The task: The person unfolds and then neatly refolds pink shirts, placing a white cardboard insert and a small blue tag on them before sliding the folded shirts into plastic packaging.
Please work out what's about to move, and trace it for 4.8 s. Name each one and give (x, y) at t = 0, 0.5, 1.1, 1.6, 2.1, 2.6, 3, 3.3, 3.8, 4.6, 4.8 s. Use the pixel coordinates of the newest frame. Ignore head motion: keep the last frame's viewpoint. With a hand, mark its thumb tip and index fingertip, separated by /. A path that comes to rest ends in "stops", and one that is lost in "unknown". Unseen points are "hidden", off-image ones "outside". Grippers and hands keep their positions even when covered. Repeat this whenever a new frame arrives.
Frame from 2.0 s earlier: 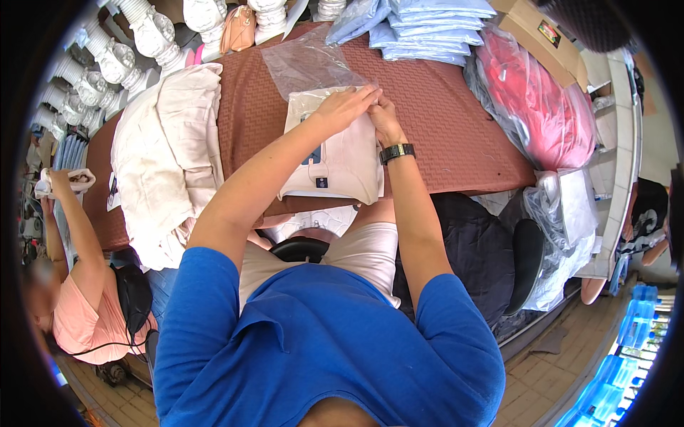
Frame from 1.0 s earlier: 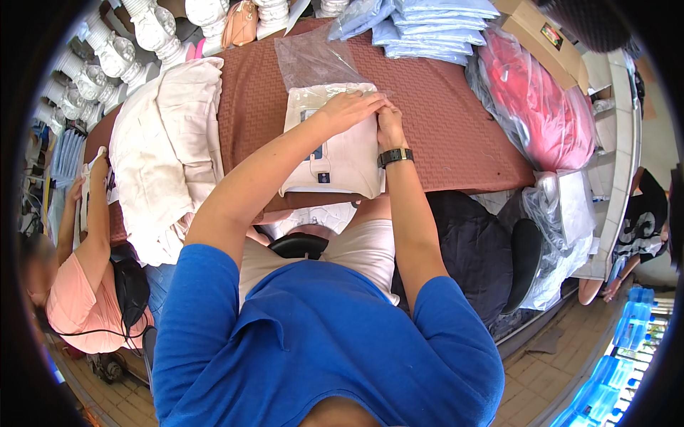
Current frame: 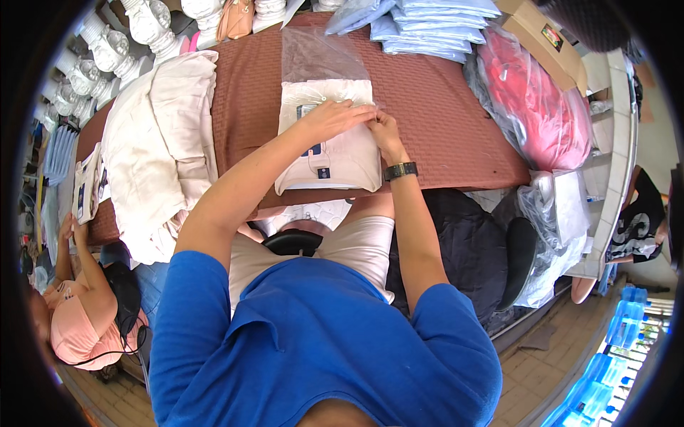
folded pale pink shirt with blue tag: (328, 138) (328, 136) (332, 133) (336, 132) (334, 132) (346, 131) (348, 127) (351, 127) (350, 124) (346, 128) (341, 126)
left hand: (350, 121)/(371, 111) (287, 123)/(273, 114) (312, 160)/(313, 156) (325, 158)/(329, 160) (324, 163)/(325, 158) (304, 114)/(308, 108) (318, 104)/(309, 97) (311, 102)/(318, 102) (320, 101)/(316, 94) (314, 95)/(308, 96) (301, 109)/(314, 105)
right hand: (364, 117)/(360, 111) (370, 123)/(382, 115) (377, 168)/(372, 166) (378, 175)/(371, 178) (356, 155)/(347, 145) (356, 161)/(353, 154) (361, 163)/(355, 156) (365, 164)/(358, 158) (368, 163)/(363, 154) (355, 167)/(355, 157) (339, 164)/(342, 154)

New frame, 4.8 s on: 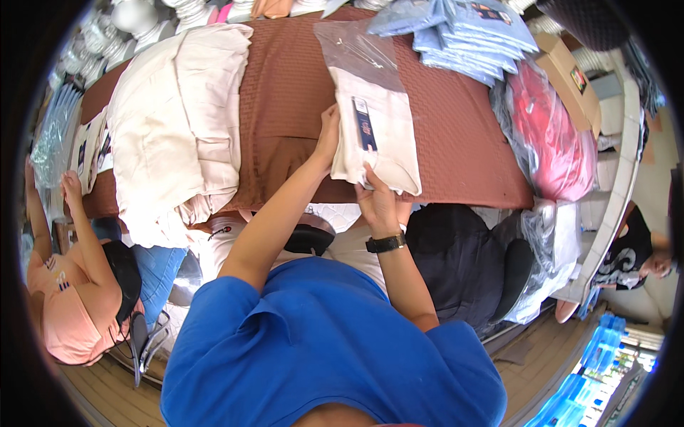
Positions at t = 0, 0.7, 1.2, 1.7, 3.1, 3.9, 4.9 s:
folded pale pink shirt with blue tag: (375, 130) (359, 139) (358, 134) (355, 135) (349, 130) (347, 126) (354, 122)
clear plastic bag: (361, 68) (367, 82) (376, 82) (370, 86) (381, 84) (385, 85) (385, 89)
left hand: (337, 105)/(348, 103) (334, 169)/(307, 140) (319, 151)/(306, 128) (321, 171)/(308, 165) (349, 158)/(347, 144) (348, 158)/(344, 142) (343, 138)/(320, 118)
right hand: (369, 167)/(370, 157) (414, 181)/(421, 179) (397, 151)/(402, 157) (393, 154)/(405, 155) (374, 162)/(384, 163) (402, 132)/(404, 128) (354, 98)/(351, 89)

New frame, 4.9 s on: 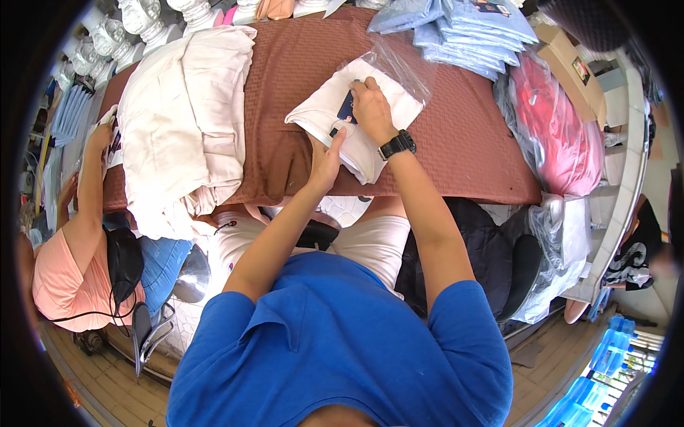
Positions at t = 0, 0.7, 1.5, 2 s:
clear plastic bag: (386, 83) (385, 75) (396, 84) (411, 97)
left hand: (345, 132)/(323, 114) (348, 122)/(322, 99) (344, 136)/(322, 111) (348, 138)/(332, 113)
right hand: (355, 94)/(352, 85) (355, 108)/(358, 91) (365, 119)/(357, 105) (363, 126)/(356, 110)

